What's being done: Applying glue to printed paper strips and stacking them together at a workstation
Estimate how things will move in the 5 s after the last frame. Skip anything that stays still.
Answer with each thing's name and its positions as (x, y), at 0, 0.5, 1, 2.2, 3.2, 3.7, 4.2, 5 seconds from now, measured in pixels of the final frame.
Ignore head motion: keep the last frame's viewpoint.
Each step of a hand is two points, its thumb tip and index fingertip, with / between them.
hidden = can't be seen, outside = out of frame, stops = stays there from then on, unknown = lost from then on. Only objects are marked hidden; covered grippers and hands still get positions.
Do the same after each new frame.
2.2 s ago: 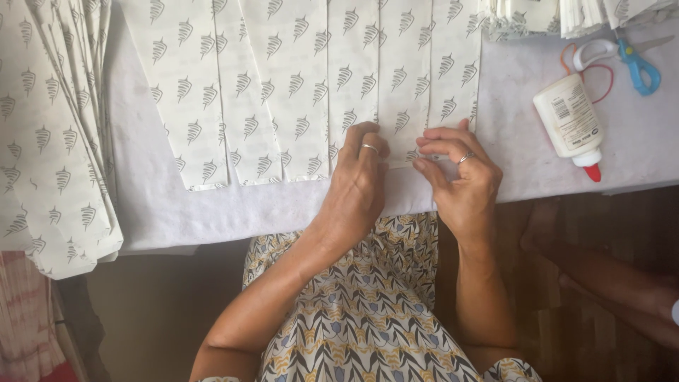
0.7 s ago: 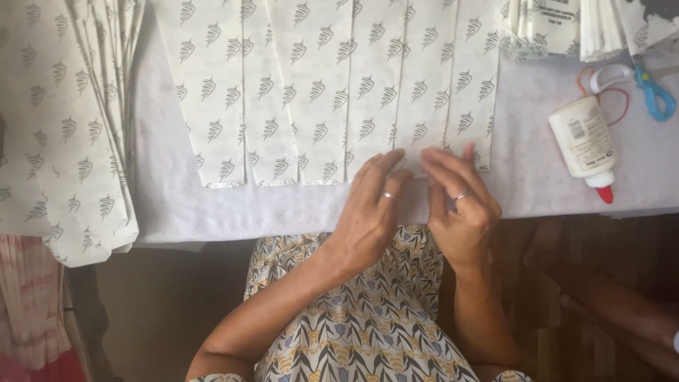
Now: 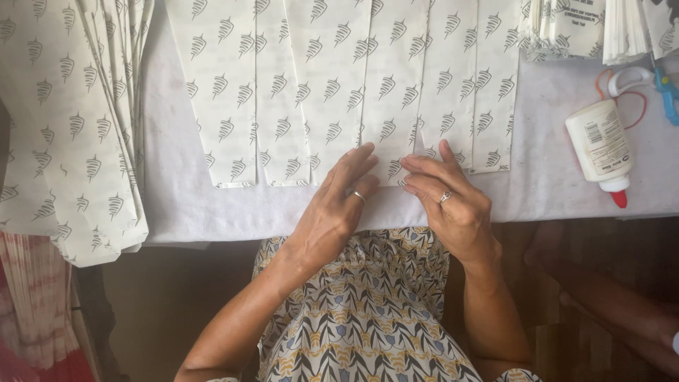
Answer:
left hand: (366, 191)/(374, 184) (371, 178)/(371, 172) (374, 175)/(368, 178) (376, 170)/(369, 160) (331, 191)/(331, 178) (324, 188)/(328, 178) (319, 181)/(316, 180) (319, 174)/(313, 169)
right hand: (407, 186)/(403, 178) (405, 175)/(404, 177) (401, 171)/(407, 175) (380, 174)/(412, 168) (393, 171)/(391, 159) (353, 185)/(352, 176) (355, 179)/(355, 179) (352, 167)/(355, 167)

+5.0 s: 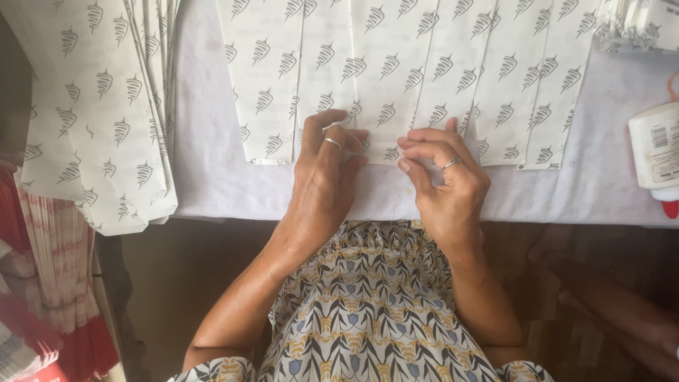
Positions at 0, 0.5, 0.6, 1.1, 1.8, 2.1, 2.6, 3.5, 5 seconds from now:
leaf-printed paper sleeve: (388, 69) (389, 66) (388, 66) (391, 53) stops
leaf-printed paper sleeve: (326, 72) (326, 72) (326, 72) (326, 72) (325, 67) (325, 67) (326, 65) (326, 65) (328, 54)
left hand: (361, 157)/(357, 151) (361, 155)/(360, 142) (360, 153)/(360, 141) (308, 170)/(306, 154) (301, 163)/(302, 166) (305, 159)/(303, 164) (306, 159)/(297, 154) (298, 157)/(301, 151) (242, 153)/(235, 152)
right hand: (400, 152)/(405, 152) (399, 153)/(405, 153) (381, 154)/(399, 149) (354, 169)/(349, 155) (339, 163)/(338, 166) (338, 156)/(342, 164) (325, 152)/(333, 138) (334, 153)/(334, 140) (276, 151)/(282, 157)

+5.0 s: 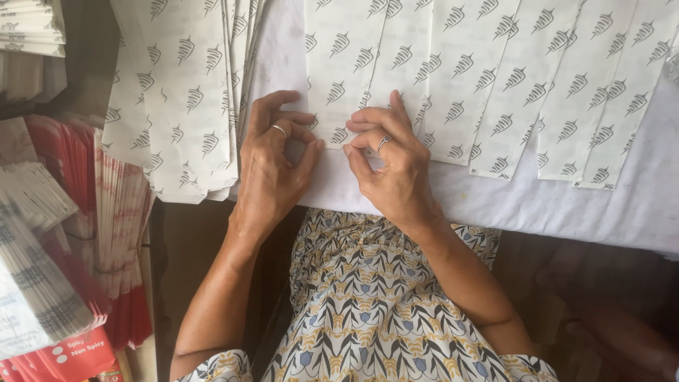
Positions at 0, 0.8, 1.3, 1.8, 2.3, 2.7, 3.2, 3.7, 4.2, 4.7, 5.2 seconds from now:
leaf-printed paper sleeve: (633, 90) (633, 90) (633, 90) (633, 90) (633, 90) (633, 90) (633, 90) (633, 90) (624, 64) (613, 69) (613, 69)
leaf-printed paper sleeve: (585, 83) (585, 83) (585, 83) (585, 83) (585, 83) (585, 83) (585, 83) (585, 83) (591, 63) stops
leaf-printed paper sleeve: (342, 55) (342, 54) (339, 49) (335, 35) (335, 35) (335, 35) (335, 35) (335, 35) (390, 26) (420, 17) (420, 17)
left hand: (315, 141)/(310, 140) (328, 136)/(304, 118) (310, 137)/(299, 122) (366, 217)/(373, 193) (353, 201)/(366, 200) (339, 210)/(337, 210) (313, 209)/(343, 205) (330, 212)/(296, 228) (430, 113)/(420, 51) (434, 225)/(441, 163) (414, 211)/(425, 190)
right hand: (344, 143)/(351, 149) (346, 141)/(343, 131) (351, 144)/(347, 131) (408, 219)/(414, 200) (523, 225)/(527, 223) (592, 238)/(588, 241) (629, 243)/(604, 240) (666, 210)/(640, 209) (530, 129)/(607, 76) (563, 245)/(612, 196) (606, 234)/(639, 220)

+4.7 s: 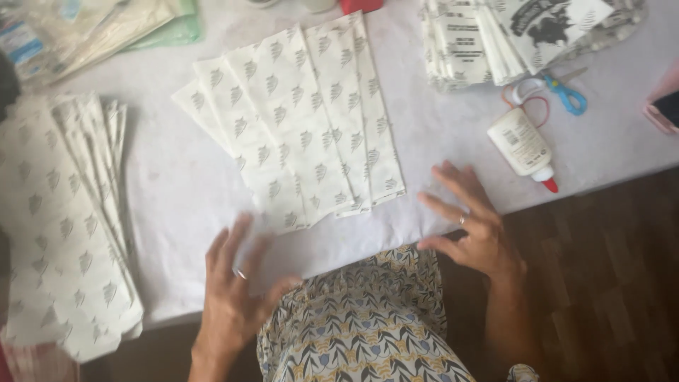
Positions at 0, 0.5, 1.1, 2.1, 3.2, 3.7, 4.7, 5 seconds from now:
stack of leaf-printed paper sleeves: hidden hidden hidden (296, 132) (293, 123) (298, 156) (330, 192) (330, 194)
left hand: (298, 279)/(267, 234) (294, 270)/(287, 252) (238, 252)/(229, 215) (266, 159)/(227, 136) (277, 155)/(245, 145) (276, 144)/(270, 155) (237, 194)/(193, 149) (279, 194)/(255, 160)
right hand: (415, 248)/(422, 198) (467, 217)/(469, 200) (501, 201)/(481, 174) (360, 139)/(366, 85) (329, 166)/(312, 98) (356, 176)/(352, 173) (405, 204)/(417, 185) (405, 201)/(424, 172)

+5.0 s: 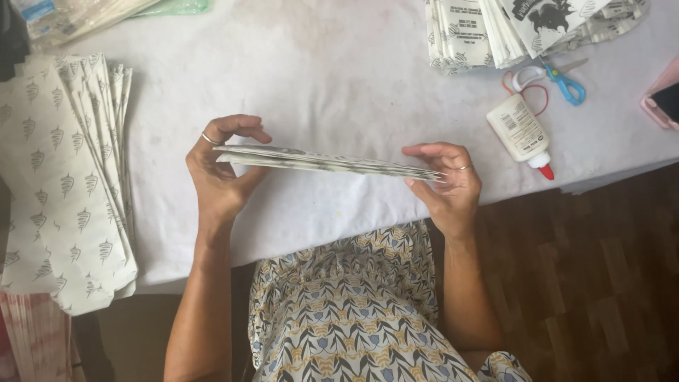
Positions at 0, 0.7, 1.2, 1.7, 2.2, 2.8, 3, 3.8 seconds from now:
stack of leaf-printed paper sleeves: (329, 163) (334, 162) (340, 159) (340, 158) (340, 161) (340, 160) (340, 158) (344, 170)
left hand: (279, 160)/(257, 123) (289, 160)/(270, 127) (294, 159)/(278, 127) (292, 156)/(275, 120) (296, 156)/(279, 122) (294, 156)/(277, 122) (294, 155)/(277, 119) (284, 162)/(270, 133)
right hand: (403, 177)/(423, 148) (440, 166)/(436, 163) (441, 175)/(446, 162) (448, 165)/(451, 166) (442, 167)/(458, 159) (450, 172)/(455, 145) (429, 183)/(458, 135) (441, 183)/(446, 181)

